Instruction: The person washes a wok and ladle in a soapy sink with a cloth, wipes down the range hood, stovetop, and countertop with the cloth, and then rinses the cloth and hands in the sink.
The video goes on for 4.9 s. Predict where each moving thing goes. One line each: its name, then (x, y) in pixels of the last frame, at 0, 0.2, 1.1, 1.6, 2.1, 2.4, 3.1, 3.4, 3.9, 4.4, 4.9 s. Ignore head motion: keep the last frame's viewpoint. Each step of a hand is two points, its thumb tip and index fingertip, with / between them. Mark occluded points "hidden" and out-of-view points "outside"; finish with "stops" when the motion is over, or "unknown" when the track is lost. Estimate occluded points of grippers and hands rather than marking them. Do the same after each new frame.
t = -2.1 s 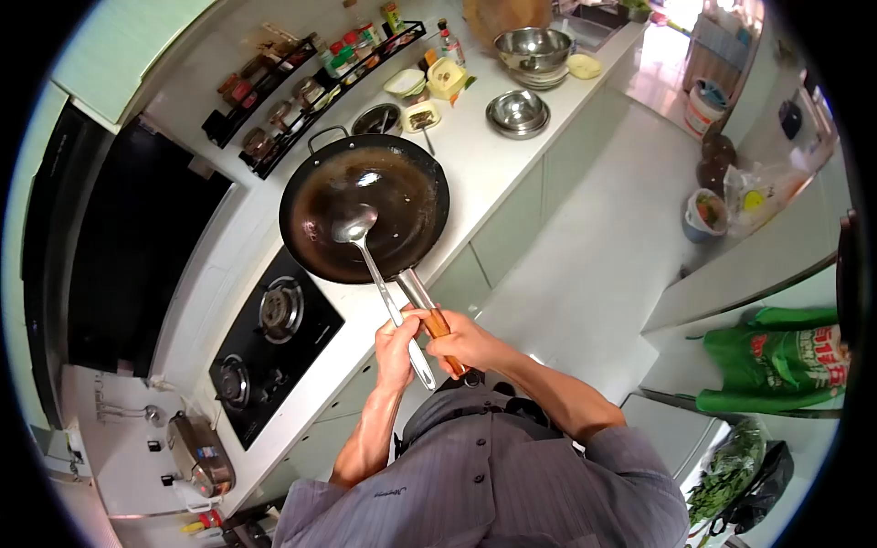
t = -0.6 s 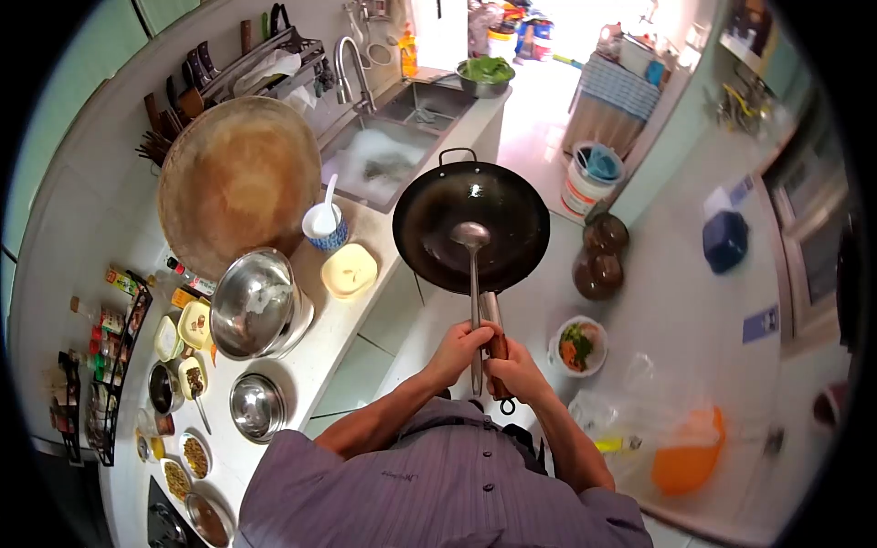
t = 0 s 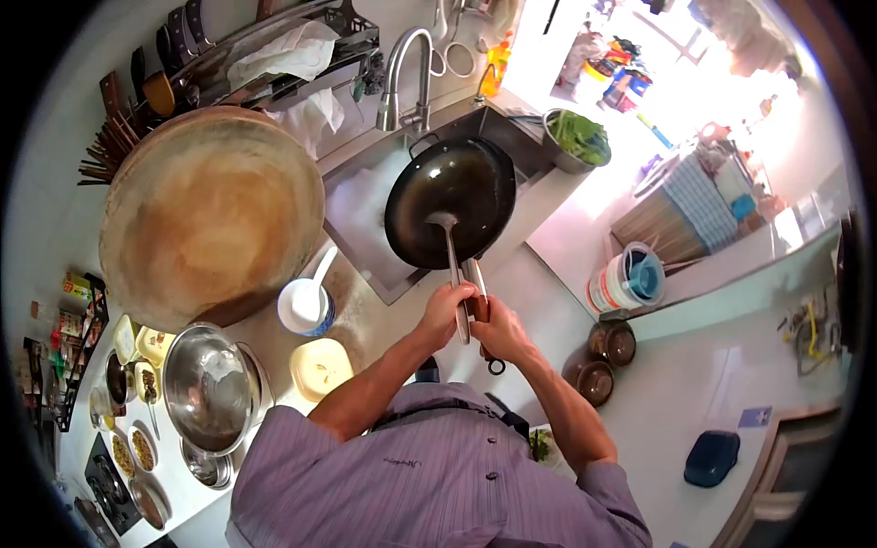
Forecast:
black wok with wooden handle: (451, 203) (432, 193) (412, 183) (411, 174) (410, 184) (404, 195) (409, 181) (409, 188) (413, 198) (409, 222) (407, 227)
long steel ladle: (452, 258) (441, 234) (400, 180) (384, 148) (372, 165) (376, 189) (394, 188) (397, 200) (397, 217) (400, 239) (395, 237)
white dishcloth: hidden hidden hidden hidden hidden hidden hidden hidden hidden (419, 244) (407, 230)
left hand: (468, 289)/(479, 294) (458, 255)/(467, 260) (408, 194)/(418, 190) (368, 158)/(382, 151) (368, 183)/(377, 180) (394, 200)/(396, 204) (421, 198)/(424, 204) (428, 212)/(431, 217) (427, 234)/(429, 236) (422, 249)/(429, 254) (413, 256)/(408, 265)
right hand: (473, 325)/(476, 311) (466, 285)/(473, 272) (468, 217)/(468, 233) (406, 232)/(406, 219) (424, 269)/(421, 273) (451, 235)/(452, 239) (371, 206)/(371, 212) (390, 213)/(386, 215) (408, 176)/(405, 180) (419, 243)/(408, 243) (403, 225)/(399, 225)

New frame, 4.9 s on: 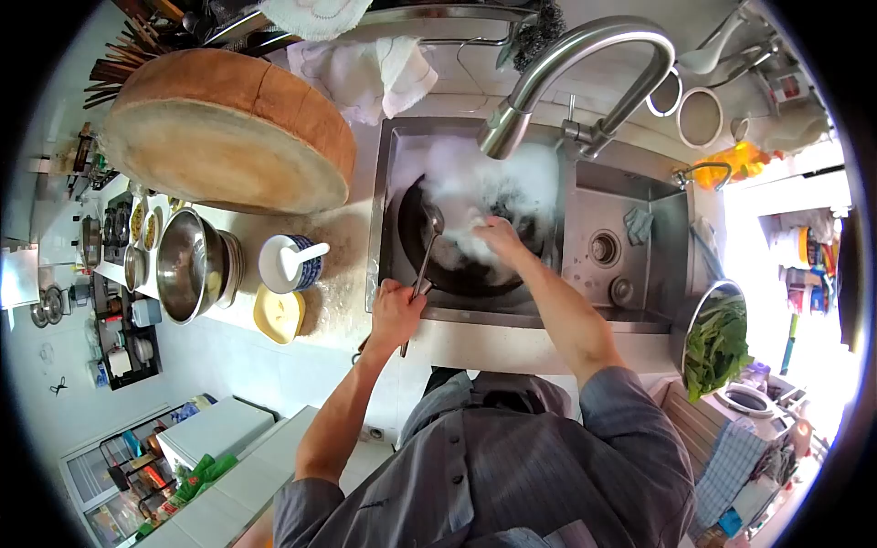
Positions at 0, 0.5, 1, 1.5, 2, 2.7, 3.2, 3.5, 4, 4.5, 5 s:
long steel ladle: (426, 258) (443, 270) (458, 274) (459, 285) (455, 261) (450, 257) (447, 259) (457, 266) (434, 259) (456, 267) (447, 259)
white dishcloth: (477, 236) (464, 240) (498, 203) (480, 223) (479, 213) (497, 238) (469, 209) (498, 239) (482, 236) (494, 215) (466, 218)
left hand: (419, 296)/(411, 297) (447, 303)/(441, 316) (434, 312)/(425, 316) (441, 318)/(430, 320) (442, 301)/(433, 308) (440, 312)/(424, 317) (447, 284)/(446, 302) (448, 304)/(434, 320) (439, 295)/(440, 304) (452, 295)/(453, 308) (443, 295)/(440, 309)
right hand: (475, 229)/(477, 221) (447, 207)/(444, 201) (478, 203)/(490, 206) (455, 233)/(464, 233) (471, 210)/(469, 208) (480, 212)/(478, 219) (453, 228)/(449, 214) (474, 206)/(473, 212) (478, 218)/(487, 211) (463, 226)/(444, 210) (460, 221)/(461, 226)

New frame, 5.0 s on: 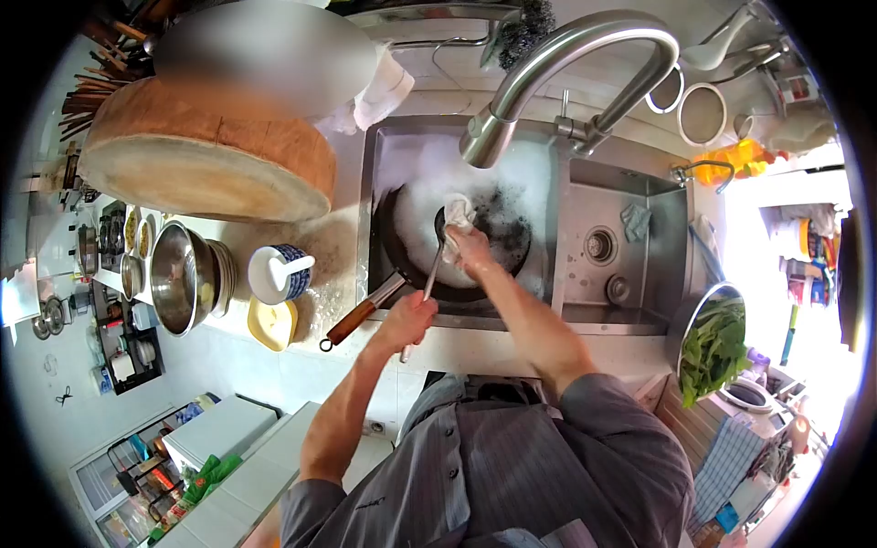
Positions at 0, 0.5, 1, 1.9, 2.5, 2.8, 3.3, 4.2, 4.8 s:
long steel ladle: (436, 266) (423, 269) (435, 268) (426, 260) (429, 283) (429, 287) (440, 289) (458, 246) (422, 223)
white dishcloth: (456, 219) (450, 252) (471, 242) (425, 254) (441, 234) (448, 233) (474, 218) (449, 211) (442, 229)
left hand: (432, 302)/(429, 317) (408, 299)/(398, 299) (410, 306)/(400, 306) (431, 294)/(431, 309) (435, 305)/(434, 317) (436, 312)/(432, 323) (441, 316)/(439, 328) (473, 299)/(471, 303) (373, 203)/(365, 213)
right hand: (450, 223)/(451, 228) (453, 247)/(450, 241) (478, 233)/(463, 235) (425, 256)/(424, 259) (432, 245)/(433, 229) (445, 245)/(439, 232) (464, 226)/(462, 216) (439, 207)/(439, 213) (433, 245)/(439, 237)

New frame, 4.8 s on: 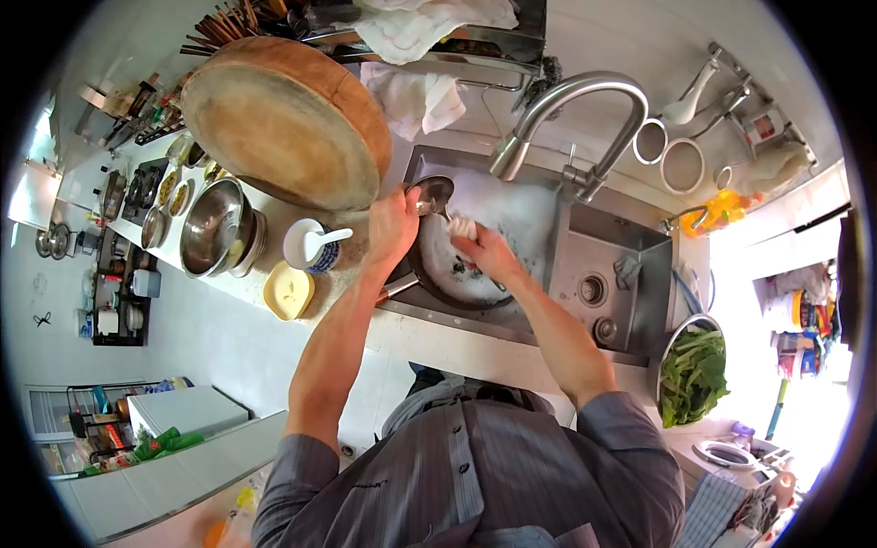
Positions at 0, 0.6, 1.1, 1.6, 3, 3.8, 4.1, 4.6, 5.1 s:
black wok with wooden handle: (463, 263) (463, 263) (463, 263) (470, 258) (465, 260) (471, 248) stops
long steel ladle: (448, 219) (452, 236) (462, 240) hidden (340, 218) stops
white dishcloth: (462, 230) (498, 262) (504, 283) (417, 235) (480, 277) (437, 265) (429, 230) (473, 227) (424, 256)
left hand: (417, 190)/(408, 199) (393, 216)/(394, 216) (386, 235)/(385, 218) (359, 305)/(353, 301) (395, 334)/(391, 317) (385, 290)/(392, 294) (405, 317)/(402, 304) stops
right hand: (453, 240)/(458, 238) (493, 276)/(500, 261) (494, 283)/(500, 289) (412, 218)/(409, 232) (479, 266)/(472, 258) (443, 274)/(445, 268) (428, 247)/(427, 233) (470, 233)/(475, 225) (432, 264)/(432, 257)

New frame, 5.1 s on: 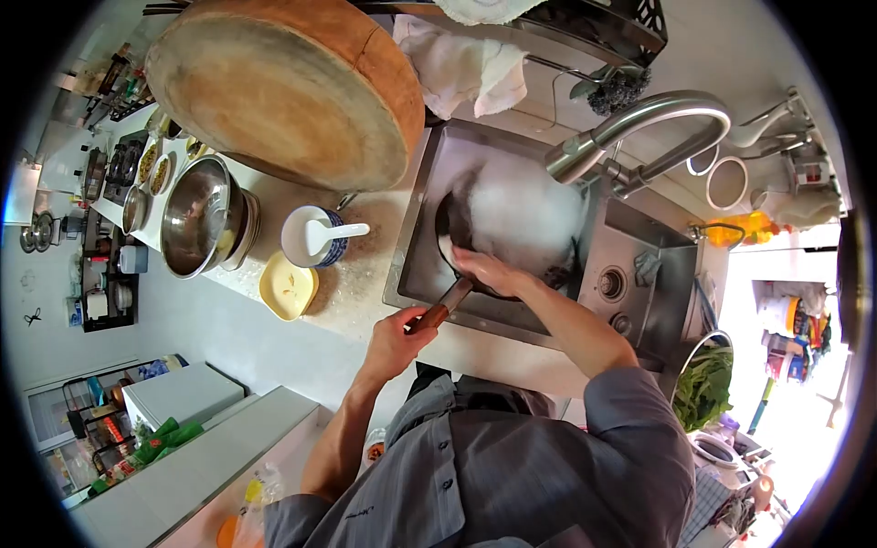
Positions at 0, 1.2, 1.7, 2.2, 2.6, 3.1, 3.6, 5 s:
black wok with wooden handle: (496, 236) (504, 238) (507, 239) (512, 234) (513, 233) (505, 231) (513, 227) (503, 235)
white dishcloth: (448, 249) (450, 225) (560, 238) (480, 242) (484, 219) (488, 193) (477, 228) hidden
left hand: (433, 330)/(426, 309) (432, 319)/(424, 309) (429, 317)/(420, 305) (430, 315)/(421, 301) (433, 306)/(425, 291) (433, 303)/(425, 289) (434, 297)/(426, 281) (441, 329)/(431, 313)
right hand: (458, 260)/(455, 249) (452, 237)/(450, 237) (550, 260)/(552, 252) (491, 259)/(493, 248) (519, 263)/(522, 261) (490, 217)/(488, 203) (471, 252)/(464, 231) (510, 229)/(513, 220)

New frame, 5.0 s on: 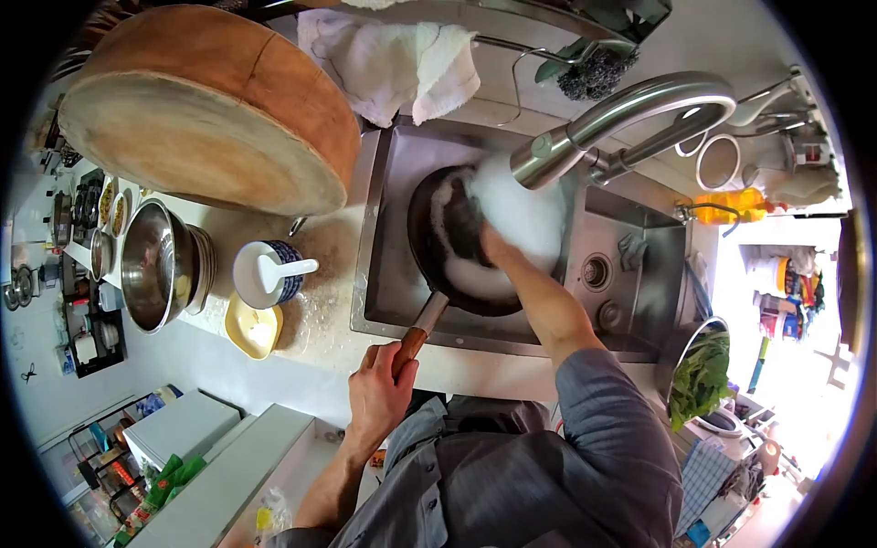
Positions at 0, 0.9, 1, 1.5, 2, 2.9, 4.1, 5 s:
black wok with wooden handle: (471, 241) (471, 242) (472, 243) (483, 248) (488, 251) (489, 277) (487, 270) (486, 251)
white dishcloth: hidden (470, 191) (464, 207) (408, 259) (530, 212) (453, 282) (440, 295) hidden
left hand: (412, 363)/(399, 347) (417, 368)/(401, 353) (417, 368)/(401, 353) (420, 370)/(404, 358) (421, 371)/(403, 361) (345, 336)/(395, 327) (362, 280)/(398, 284) (431, 330)/(437, 310)
right hand: (482, 223)/(484, 213) (471, 207)/(476, 185) (461, 222)/(470, 199) (412, 265)/(411, 249) (528, 239)/(519, 223) (440, 281)/(446, 283) (434, 305)/(434, 291) (487, 250)/(491, 248)

